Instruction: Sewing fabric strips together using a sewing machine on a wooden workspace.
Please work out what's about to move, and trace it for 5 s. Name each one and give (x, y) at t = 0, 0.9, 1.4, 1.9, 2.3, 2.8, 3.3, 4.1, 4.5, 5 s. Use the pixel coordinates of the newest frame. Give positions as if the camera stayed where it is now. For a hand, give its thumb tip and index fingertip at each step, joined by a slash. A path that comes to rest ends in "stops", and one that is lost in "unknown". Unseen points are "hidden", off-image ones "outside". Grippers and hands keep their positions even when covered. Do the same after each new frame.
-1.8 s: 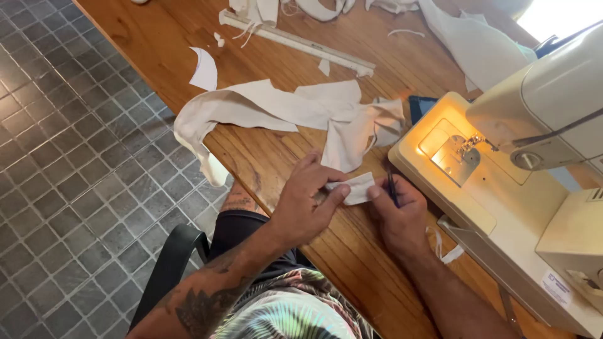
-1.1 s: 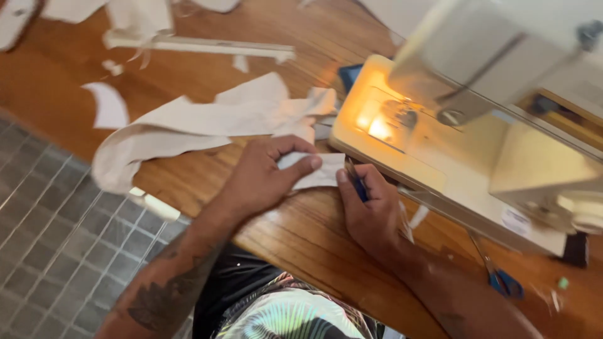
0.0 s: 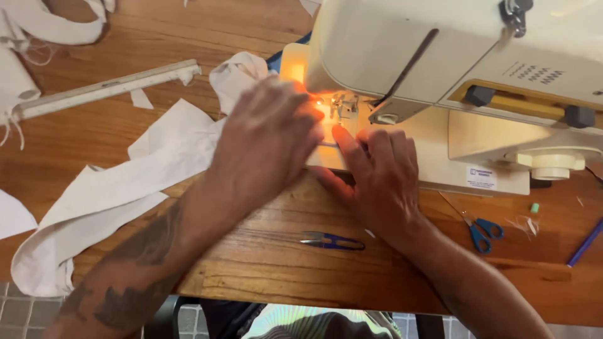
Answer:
left hand: (322, 129)/(313, 122) (323, 174)/(326, 117) (318, 176)/(324, 120) (319, 179)/(328, 120) (319, 181)/(330, 120) (318, 178)/(326, 119) (314, 179)/(327, 118) (309, 192)/(324, 109) (304, 197)/(324, 109) (303, 197)/(323, 108)
right hand: (313, 169)/(338, 131) (407, 123)/(412, 133) (397, 135)/(394, 141) (407, 121)/(395, 128) (408, 120)/(394, 128) (317, 170)/(336, 138) (311, 168)/(337, 136) (303, 167)/(337, 127) (302, 166)/(337, 132) (424, 110)/(435, 112)

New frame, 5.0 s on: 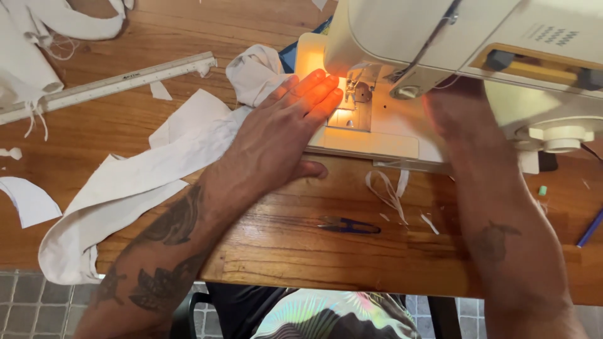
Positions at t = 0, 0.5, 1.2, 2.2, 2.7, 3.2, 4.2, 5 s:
narrow white fabric strip: (257, 77) (255, 84) (264, 116) (255, 145) stops
white sewing thread: (443, 83) (430, 77) (405, 104) (381, 97) (386, 102) (377, 106) (368, 111) (443, 46)
left hand: (319, 184)/(339, 95) (325, 176)/(339, 95) (277, 185)/(277, 163) (369, 97)/(363, 94) (392, 96)/(386, 82) (372, 90)/(371, 87) (349, 100)/(341, 107) (318, 86)/(315, 54)
right hand: (434, 96)/(444, 99) (399, 66)/(407, 63) (405, 114)/(412, 102) (404, 111)/(401, 106) (388, 116)/(388, 115) (385, 117)/(385, 115) (381, 121)/(379, 120) (472, 49)/(462, 36)

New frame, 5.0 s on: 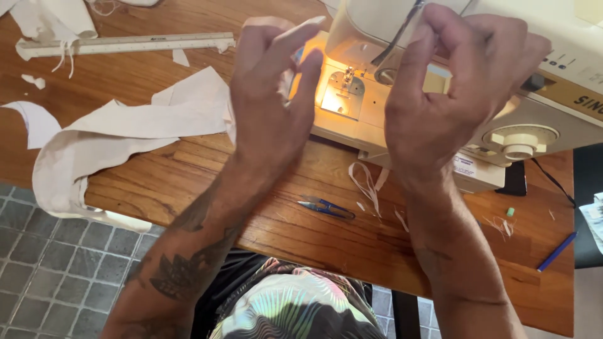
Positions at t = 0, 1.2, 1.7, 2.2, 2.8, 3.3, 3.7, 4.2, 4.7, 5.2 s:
white sewing thread: (415, 24) (428, 18) hidden hidden (414, 61) (376, 85) (350, 101) (321, 119) (322, 146) (300, 162)
left hand: (315, 52)/(317, 21) outside/(365, 14) outside/(321, 13) outside/(287, 22) (336, 67)/(337, 79) (363, 91)/(363, 90) (365, 78)/(364, 84) (326, 130)/(329, 126) (318, 148)/(325, 149) (293, 166)/(292, 163)
right hand: (433, 24)/(427, 13) (482, 39)/(469, 16) (513, 27)/(504, 14) (555, 31)/(552, 22) (515, 59)/(505, 59) (524, 80)/(507, 71) (553, 82)/(524, 77) (342, 155)/(322, 120) (323, 147)/(327, 150) (308, 163)/(307, 157)

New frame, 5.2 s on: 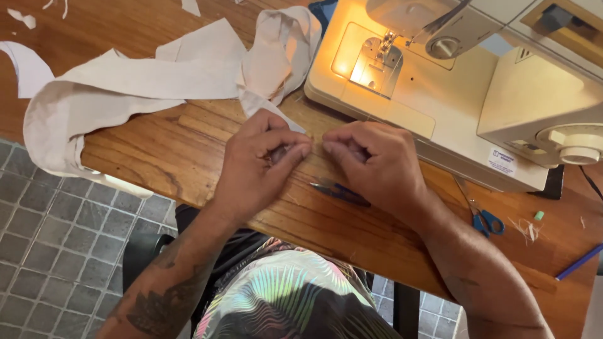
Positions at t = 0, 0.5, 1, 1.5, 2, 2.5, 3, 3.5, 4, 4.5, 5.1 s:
blue thread snips: (339, 192) (339, 192) (339, 192) (339, 192) (339, 192) (339, 192) (345, 179) (296, 150) (310, 129) (323, 134) (325, 137)
white sewing thread: (318, 141) (305, 138) (341, 130) (348, 113) (345, 116) (366, 106) (349, 118) (333, 129) (335, 128) (344, 116) (341, 115)
left hand: (309, 145)/(308, 141) (295, 137)/(299, 131) (334, 129)/(329, 124) (333, 111)/(327, 87) (340, 118)/(342, 118) (351, 215)/(354, 176) (331, 182)/(334, 179) (307, 163)/(297, 158) (305, 143)/(310, 136) (316, 149)/(336, 145) (319, 150)/(333, 158)
right hand: (326, 143)/(326, 137) (337, 158)/(340, 127) (344, 137)/(343, 109) (360, 117)/(359, 116) (347, 119)/(351, 115) (372, 105)/(371, 109) (357, 117)/(363, 113) (345, 128)/(347, 126) (341, 130)/(344, 126) (352, 120)/(355, 118) (343, 124)/(345, 123)

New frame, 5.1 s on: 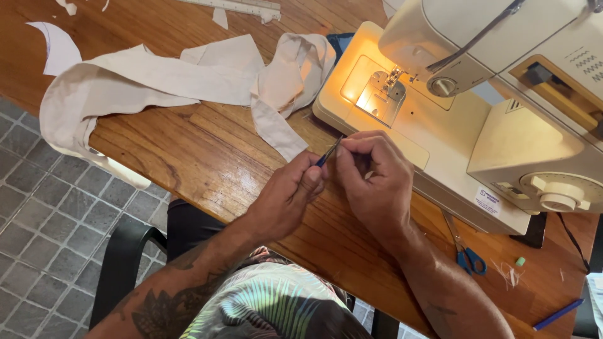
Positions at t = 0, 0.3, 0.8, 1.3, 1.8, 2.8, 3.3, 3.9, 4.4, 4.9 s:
blue thread snips: (325, 156) (321, 155) (319, 182) (322, 182) (310, 186) stops
white sewing thread: (343, 137) (339, 138) (375, 118) (401, 92) (401, 85) (395, 83) stops
left hand: (318, 167)/(330, 177) (314, 166)/(325, 177) (318, 188)/(314, 174) (329, 191)/(319, 179) (363, 66)/(373, 66) (354, 61)/(359, 62) (354, 63)/(361, 62) (356, 60)/(359, 62) (355, 65)/(363, 61) (355, 66)/(361, 60)
right hand: (344, 145)/(345, 145) (342, 146)/(342, 147) (373, 124)/(375, 125) (397, 103)/(407, 101) (397, 100)/(389, 104) (391, 92)/(390, 90) (393, 92)/(389, 92) (394, 92)/(395, 87) (395, 91)/(395, 89) (396, 91)/(392, 97)

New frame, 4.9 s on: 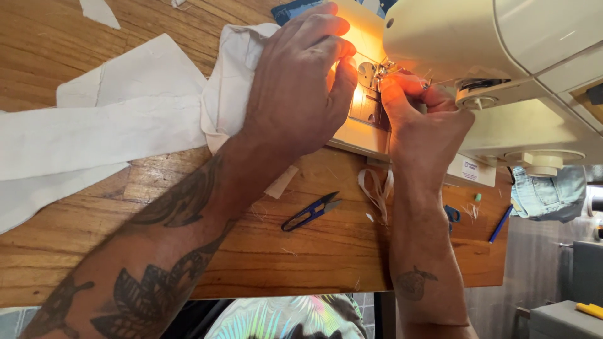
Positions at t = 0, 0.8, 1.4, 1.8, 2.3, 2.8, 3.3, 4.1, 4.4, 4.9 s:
white sewing thread: (384, 75) (383, 74) (382, 75) (375, 71) (373, 70) (373, 70) (370, 68) (367, 69) (377, 75) (369, 83)
left hand: (345, 67)/(347, 55) (346, 64)/(349, 56) (353, 71)/(357, 54) (365, 78)/(358, 73) (368, 82)/(345, 80) (367, 71)/(338, 80) (350, 81)/(330, 78) (364, 68)/(346, 63) (371, 69)/(357, 65) (370, 81)/(358, 69)
right hand: (389, 84)/(390, 97) (389, 82)/(387, 83) (388, 83)/(391, 91) (396, 107)/(384, 85) (392, 95)/(383, 80) (398, 111)/(378, 77) (396, 104)/(381, 74) (397, 106)/(381, 83) (384, 102)/(384, 89) (372, 85)/(373, 83)

